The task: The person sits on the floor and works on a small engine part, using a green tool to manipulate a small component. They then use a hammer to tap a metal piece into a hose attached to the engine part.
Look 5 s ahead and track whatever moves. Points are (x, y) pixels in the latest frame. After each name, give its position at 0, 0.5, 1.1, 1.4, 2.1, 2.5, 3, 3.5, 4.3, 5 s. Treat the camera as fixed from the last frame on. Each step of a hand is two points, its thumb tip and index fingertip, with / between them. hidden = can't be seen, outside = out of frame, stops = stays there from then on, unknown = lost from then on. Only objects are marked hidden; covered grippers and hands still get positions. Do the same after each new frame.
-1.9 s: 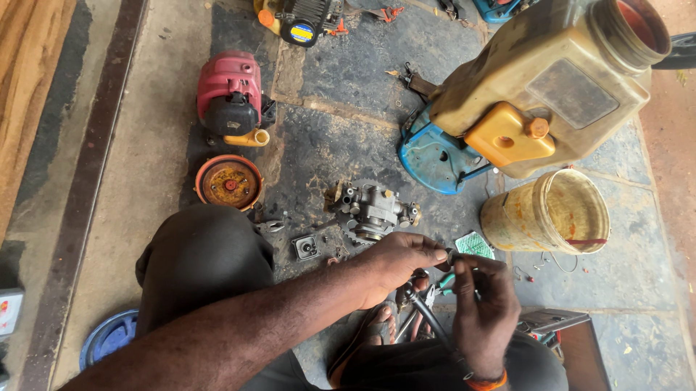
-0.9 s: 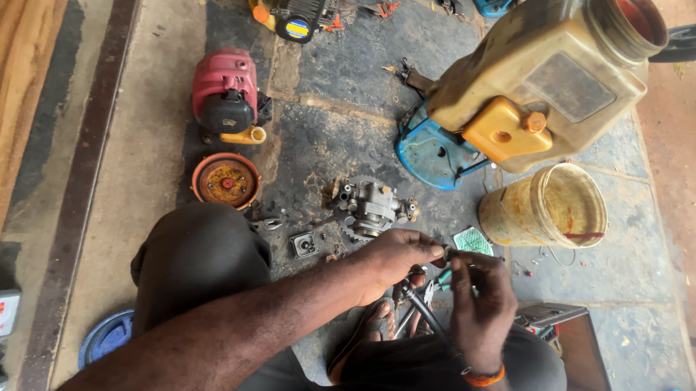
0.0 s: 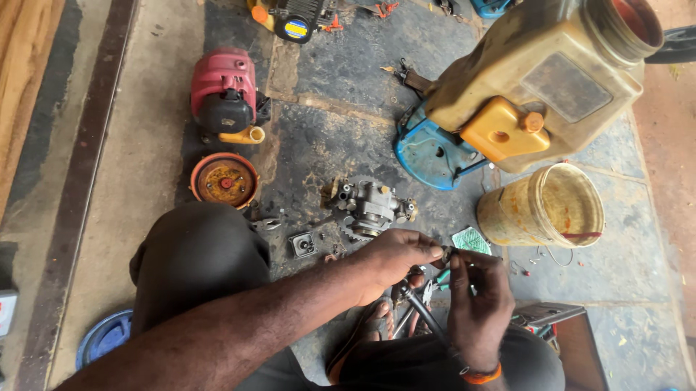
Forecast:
green utility knife: (472, 287) (475, 287) (479, 287) (468, 285) (443, 285) (441, 280) (435, 263) (430, 258) (424, 244) (334, 146)
metal valve fitting with black hose: (414, 300) (416, 300) (412, 300) (406, 301) (395, 306) (387, 320) (375, 321) (375, 318) (369, 308) (327, 218)
small metal cap nut: (447, 254) (450, 254) (447, 254) (442, 256) (422, 269) hidden hidden hidden hidden hidden
left hand: (438, 252)/(441, 257) (442, 251)/(444, 257) (440, 252)/(441, 258) (436, 253)/(437, 262) (426, 257)/(418, 252) (443, 290)/(430, 283) (425, 276)/(419, 271) (422, 271)/(417, 266) (414, 256)/(411, 253) (334, 144)/(346, 148)
right hand: (457, 262)/(465, 255) (469, 258)/(476, 253) (461, 259)/(469, 256) (454, 260)/(463, 256) (467, 269)/(463, 254) (456, 270)/(468, 242) (566, 298)/(576, 285) (518, 368)/(545, 354) (467, 359)/(417, 313) (448, 344)/(404, 264)

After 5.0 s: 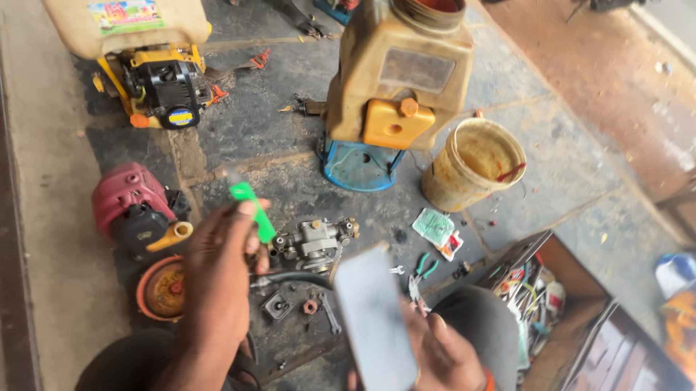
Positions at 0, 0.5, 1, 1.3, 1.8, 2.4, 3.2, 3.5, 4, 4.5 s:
green utility knife: (251, 211) (242, 214) (263, 211) (259, 209) (250, 221) (253, 226) (225, 229) (219, 230) (238, 232) (255, 234)
metal valve fitting with black hose: (277, 278) (263, 282) (281, 276) (281, 273) (269, 285) (266, 293) (237, 302) (232, 303) (257, 306) (280, 309)
smartphone in a yellowish case: (375, 320) (404, 278) (424, 270) (484, 284) (497, 317) (499, 340) (473, 390) (468, 385) outside hidden
left hand: (250, 209)/(265, 207) (236, 210)/(253, 211) (256, 207)/(274, 208) (253, 205)/(269, 206) (241, 216)/(256, 219) (245, 221)/(258, 224) (220, 226)/(225, 230) (213, 227)/(220, 231) unknown
right hand: (436, 340)/(372, 281) (398, 335)/(405, 260) (483, 289)/(423, 255) (554, 307)/(471, 267) (538, 326)/(476, 299) (539, 346)/(492, 321) (475, 384)/(478, 376) (471, 375)/(473, 367) (467, 390)/outside (415, 374)/(404, 342)

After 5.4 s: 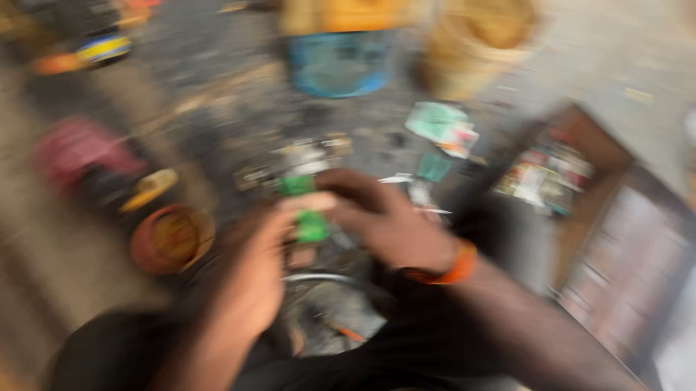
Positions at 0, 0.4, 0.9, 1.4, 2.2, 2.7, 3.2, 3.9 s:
green utility knife: (304, 206) (344, 167) (354, 174) (353, 179) (351, 188) (348, 182) (354, 193) (353, 188)
metal valve fitting with black hose: (302, 277) (327, 261) (323, 264) (305, 263) (313, 258) stops
small metal cap nut: hidden hidden (294, 202) (291, 187) (307, 184) stops
left hand: (288, 207)/(309, 209) (291, 216)/(313, 201) (277, 192)/(316, 186) (268, 177)/(307, 190) (287, 183)/(316, 179) (294, 184)/(310, 170) stops
right hand: (321, 204)/(310, 179) (345, 155)/(333, 165) (345, 165)/(332, 162) (336, 183)/(331, 168) (325, 189)/(328, 173) stops

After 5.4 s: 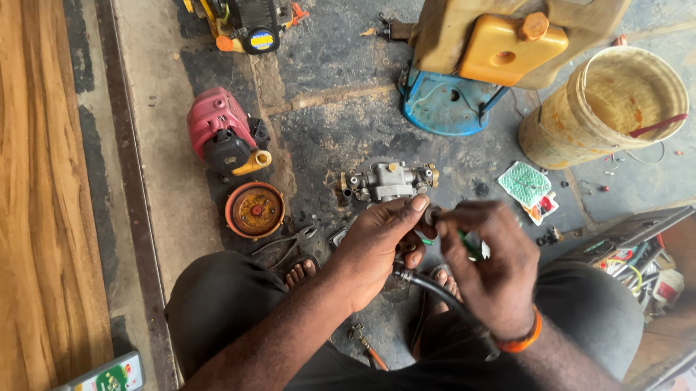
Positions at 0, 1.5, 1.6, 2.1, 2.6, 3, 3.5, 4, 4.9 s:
green utility knife: (469, 243) (464, 241) (469, 236) (466, 243) (469, 240) (462, 250) (487, 225) (480, 222) (471, 231)
metal valve fitting with black hose: (416, 279) (416, 279) (416, 279) (413, 282) (415, 280) (416, 281) (413, 273) (418, 269) (406, 268)
left hand: (419, 200)/(430, 226) (419, 198)/(428, 226) (419, 197)/(425, 228) (421, 197)/(420, 230) (420, 196)/(427, 226) (421, 199)/(423, 229) (420, 199)/(434, 209) (424, 209)/(440, 199) (419, 200)/(424, 210)
right hand: (441, 226)/(450, 217) (440, 229)/(448, 219) (441, 228)/(448, 219) (439, 231)/(448, 220) (442, 228)/(450, 217) (438, 235)/(444, 224) (465, 214)/(474, 209) (456, 218)/(465, 213) (444, 226)/(448, 214)

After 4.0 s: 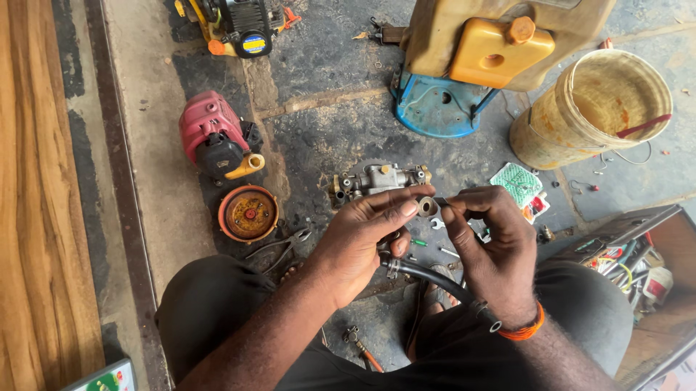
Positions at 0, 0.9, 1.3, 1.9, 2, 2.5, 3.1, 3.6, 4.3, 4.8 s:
green utility knife: (468, 219) (457, 229) (449, 226) (448, 226) (448, 227) (439, 240) (395, 258) (360, 273) stops
small metal cap nut: (427, 206) (409, 211) hidden hidden hidden (412, 208) (421, 206) (412, 226) (436, 211) (458, 219)
left hand: (413, 207)/(428, 197) (408, 199)/(413, 209) (409, 204)/(412, 213) (410, 209)/(419, 202) (411, 211)/(421, 200) (411, 216)/(425, 195) (409, 195)/(431, 206) (414, 216)/(427, 203) (420, 193)/(427, 203) (424, 181)/(440, 210)
right hand: (445, 216)/(454, 211) (433, 224)/(437, 213) (428, 226)/(431, 210) (428, 227)/(432, 218) (429, 226)/(431, 218) (432, 222)/(427, 222) (419, 245)/(417, 238) (413, 242)/(415, 240) (432, 232)/(440, 195) (451, 245)/(465, 208)

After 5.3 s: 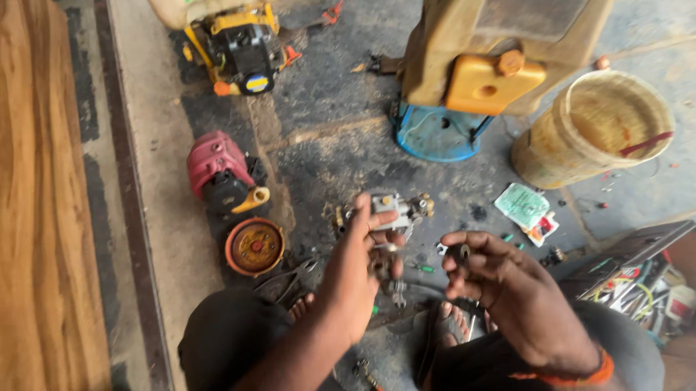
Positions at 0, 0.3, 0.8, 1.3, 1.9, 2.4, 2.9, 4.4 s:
metal valve fitting with black hose: (402, 287) (392, 248) (387, 236) (389, 232) (408, 241) (411, 243) (413, 242) (423, 239)
small metal cap nut: (464, 254) (503, 228) (410, 258) (415, 253) (423, 265) (427, 265) (427, 267) (436, 268)
left hand: (364, 206)/(394, 219) (379, 221)/(374, 202) (362, 207)/(364, 186) (357, 203)/(381, 203) (397, 234)/(401, 234) (405, 238)/(404, 228) (415, 244)/(411, 229) (432, 245)/(427, 219)
right hand: (482, 264)/(453, 245) (511, 225)/(492, 212) (418, 260)/(400, 246) (417, 272)/(414, 244) (427, 284)/(426, 252) (429, 286)/(429, 255) (435, 275)/(427, 267) (442, 285)/(441, 264)

